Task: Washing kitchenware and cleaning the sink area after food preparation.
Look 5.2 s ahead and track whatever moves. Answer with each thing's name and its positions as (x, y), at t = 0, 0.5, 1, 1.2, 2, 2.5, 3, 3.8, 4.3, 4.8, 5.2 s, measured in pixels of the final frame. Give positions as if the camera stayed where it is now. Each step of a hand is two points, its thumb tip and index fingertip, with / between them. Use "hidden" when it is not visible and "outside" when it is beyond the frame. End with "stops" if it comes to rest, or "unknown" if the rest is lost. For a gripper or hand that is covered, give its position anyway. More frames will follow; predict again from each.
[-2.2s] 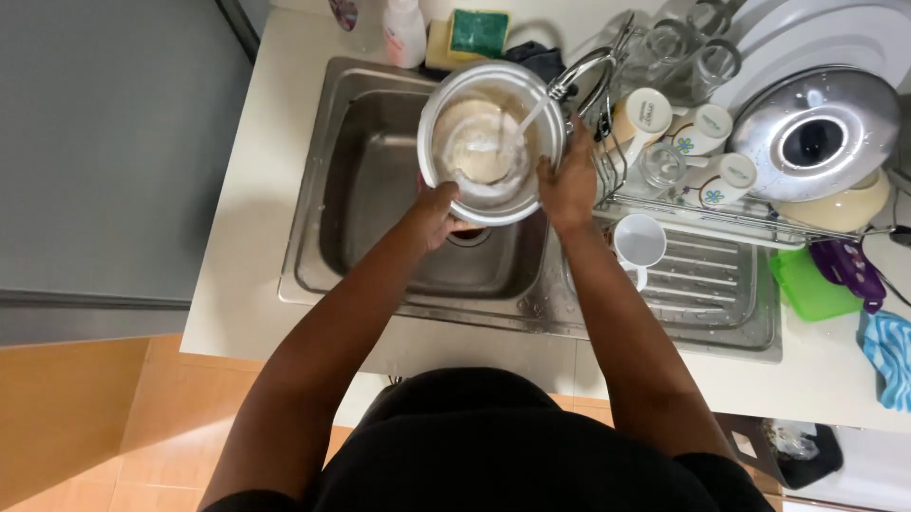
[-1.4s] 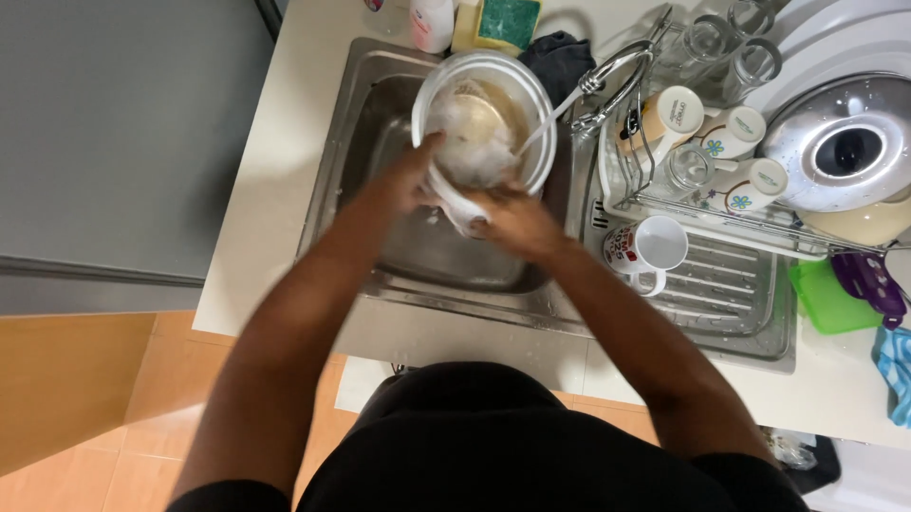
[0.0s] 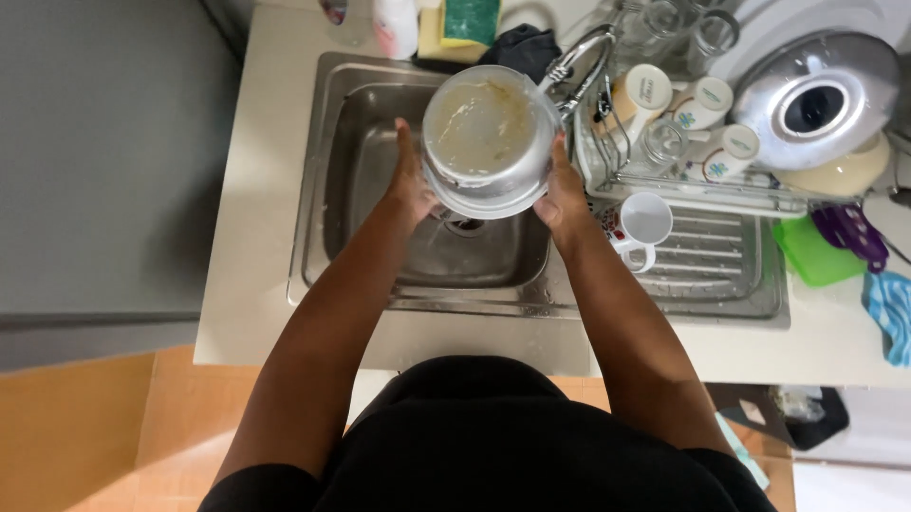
aluminium cooking pot: (487, 139) (475, 149) (501, 170) (497, 175) (471, 119) (498, 125) (484, 144) (491, 141) (478, 131) (471, 122) (482, 142)
left hand: (396, 107)/(443, 138) (441, 97)/(434, 103) (495, 109)/(490, 126) (483, 110)/(482, 126) (417, 94)/(431, 101) (436, 113)/(450, 112) (485, 75)/(495, 103) (439, 158)/(414, 118) (446, 111)/(408, 114) (443, 90)/(402, 90) (425, 89)/(421, 106)
right hand: (558, 134)/(530, 141) (502, 82)/(497, 81) (532, 96)/(524, 82) (530, 119)/(528, 119) (525, 120)/(523, 122) (564, 92)/(540, 104) (536, 146)/(547, 114) (474, 130)/(487, 132) (480, 190)/(469, 191) (476, 196)/(470, 185) (514, 134)/(508, 135)

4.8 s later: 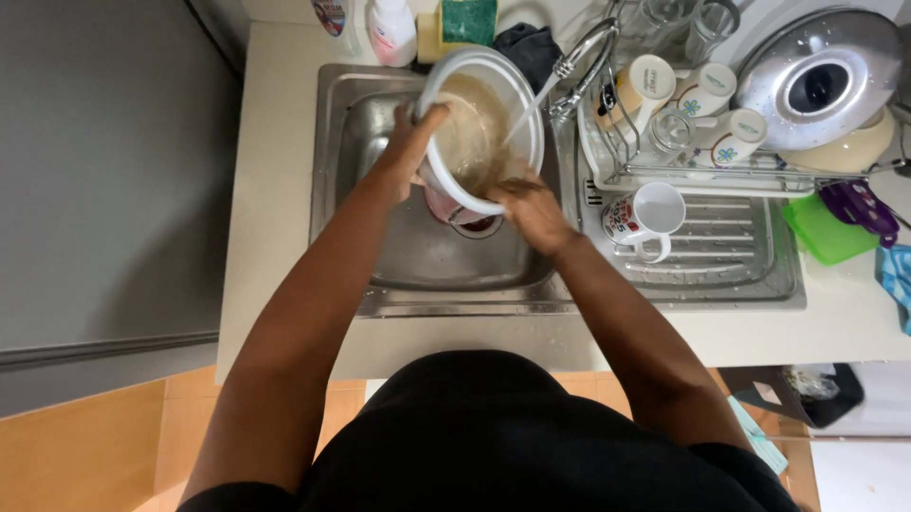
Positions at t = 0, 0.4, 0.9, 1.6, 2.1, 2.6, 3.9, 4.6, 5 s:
aluminium cooking pot: (480, 131) (493, 151) (499, 170) (469, 184) (478, 227) outside (848, 240) stops
metal spoon: hidden hidden hidden hidden hidden (490, 169) (490, 169) (472, 159) (495, 146)
left hand: (456, 103)/(411, 104) (443, 104)/(433, 120) (445, 128)/(475, 145) (429, 111)/(456, 140) (420, 187)/(430, 191) (466, 204)/(463, 204) (466, 196)/(479, 181) (462, 173)/(460, 173) (504, 148)/(490, 132)
right hand: (493, 205)/(485, 194) (530, 142)/(522, 143) (552, 145)/(552, 143) (519, 152)/(517, 153) (637, 223)/(624, 228) outside/(888, 272) outside (532, 144)/(529, 146) (531, 96)/(522, 92)

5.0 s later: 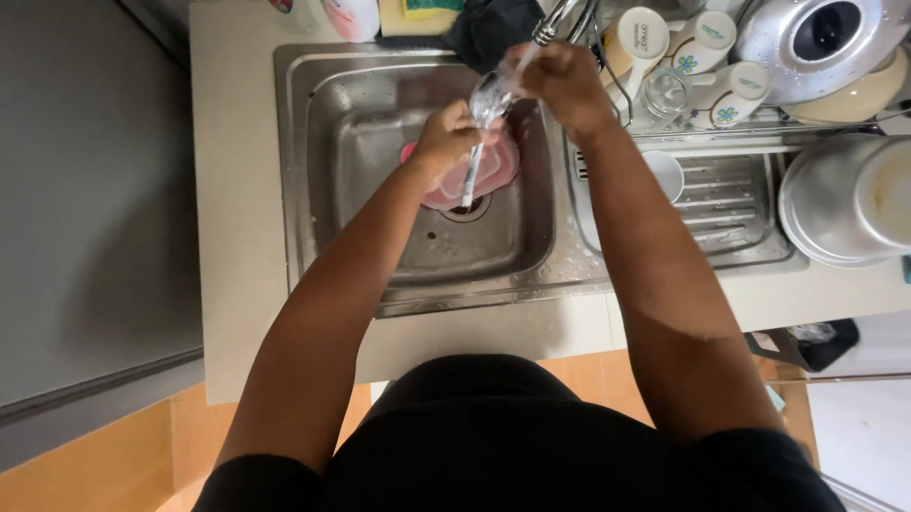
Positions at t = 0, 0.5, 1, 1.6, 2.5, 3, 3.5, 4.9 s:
metal spoon: (481, 128) (471, 127) outside hidden hidden hidden hidden hidden
left hand: (491, 133)/(475, 115) (463, 96)/(472, 77) (436, 155)/(431, 156) (466, 157)/(456, 158) (499, 210)/(477, 169) (456, 202)/(452, 193) (419, 226)/(413, 193) (416, 194)/(418, 193)
right hand: (517, 76)/(507, 72) (518, 163)/(508, 168) outside (900, 30)/(895, 36) (838, 146)/(831, 155) (535, 203)/(517, 191) (446, 213)/(445, 205) (497, 174)/(488, 164)

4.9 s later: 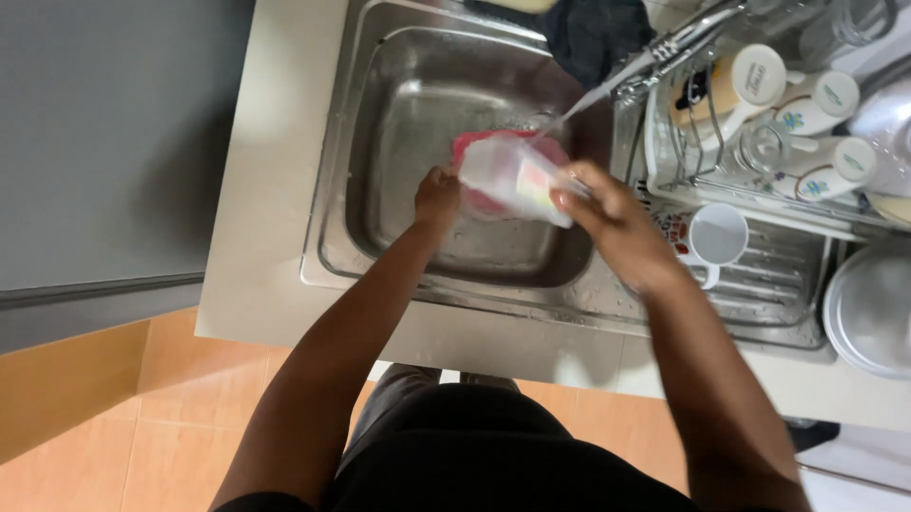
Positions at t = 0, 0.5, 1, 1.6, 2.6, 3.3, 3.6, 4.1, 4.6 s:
small clear plastic container: (518, 179) hidden hidden (548, 114) (545, 140) (409, 144) (426, 157) (432, 167) (401, 178)
large clear plastic container: (510, 196) (510, 196) (510, 196) (510, 196) (510, 196) (510, 185) (543, 119) (526, 139) (489, 127)
left hand: (457, 182)/(458, 181) (454, 185)/(457, 183) (453, 181)/(454, 179) (513, 110)/(502, 93) (530, 149)/(549, 141) (425, 157)/(391, 125) (446, 163)/(422, 145) (446, 160)/(420, 151) (421, 176)/(396, 173)

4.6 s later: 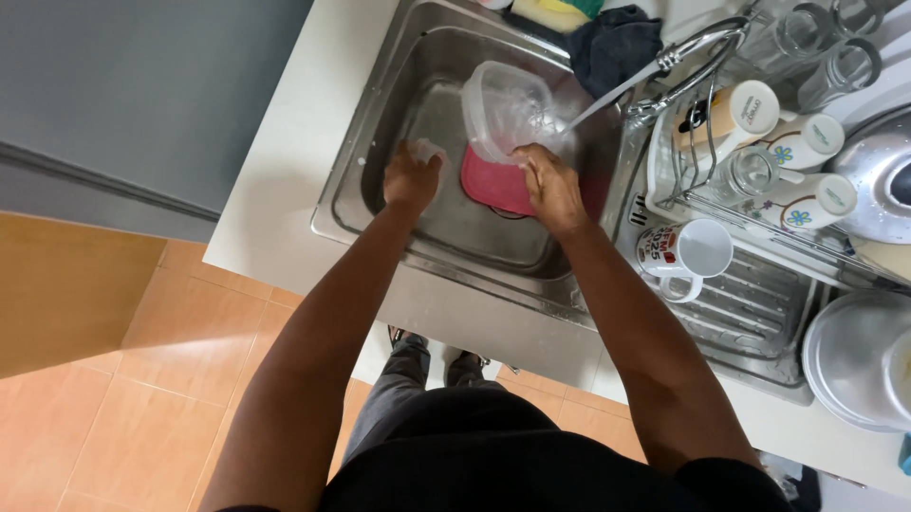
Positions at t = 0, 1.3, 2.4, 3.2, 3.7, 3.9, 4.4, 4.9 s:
small clear plastic container: (426, 152) (461, 153) (464, 124) (419, 122) (495, 116) (506, 93) (469, 124) (767, 250)
large clear plastic container: (512, 114) (592, 144) (501, 162) (442, 168) (488, 156) (511, 90) (480, 130) (766, 258)
pink plastic lid: (501, 181) (501, 181) (501, 181) (540, 157) (582, 172) (685, 162) (679, 261) outside
left hand: (443, 157)/(420, 153) (462, 164)/(457, 150) (500, 114)/(458, 108) (448, 133)/(404, 113) (509, 143)/(477, 102) (532, 126)/(518, 76) (481, 143)/(472, 100) unknown
right hand: (524, 163)/(512, 157) (552, 162)/(540, 150) (547, 118)/(539, 116) (556, 170)/(563, 171) (585, 165)/(595, 176) (634, 194)/(654, 182) (642, 254)/(640, 234) outside

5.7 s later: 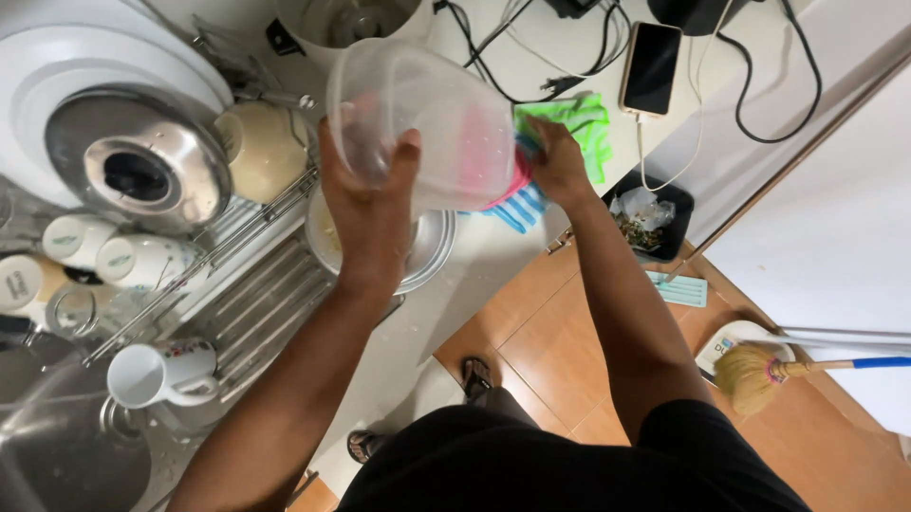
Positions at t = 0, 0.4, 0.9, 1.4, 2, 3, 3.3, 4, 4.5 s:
small clear plastic container: (373, 135) (392, 102) (372, 101) (336, 134) (362, 142) hidden hidden hidden hidden
large clear plastic container: (424, 125) (438, 97) (420, 95) (389, 130) (417, 136) (483, 133) (443, 133) (424, 171) (240, 418)
pink plastic lid: (491, 161) (480, 188) stops
blue and white striped cloth: (518, 202) (518, 202) (534, 211) (538, 191) (555, 117) (580, 105) stops
green cloth: (576, 131) (570, 131) (575, 138) (571, 120) (557, 48) (550, 52) (550, 52) (550, 52) hidden
left hand: (414, 136)/(360, 109) (426, 94)/(380, 73) (407, 89)/(349, 74) (380, 109)/(308, 115) (390, 130)/(327, 131) (496, 104)/(436, 94) (506, 129)/(450, 87) (373, 195)/(327, 152) outside/(75, 510)
right hand: (529, 155)/(524, 120) (535, 162)/(528, 144) (550, 153)/(525, 149) (524, 138)/(524, 138) (548, 63)/(542, 66) (492, 187)/(526, 120) (481, 155)/(474, 111) (482, 118)/(490, 67) (212, 441)/(214, 404)

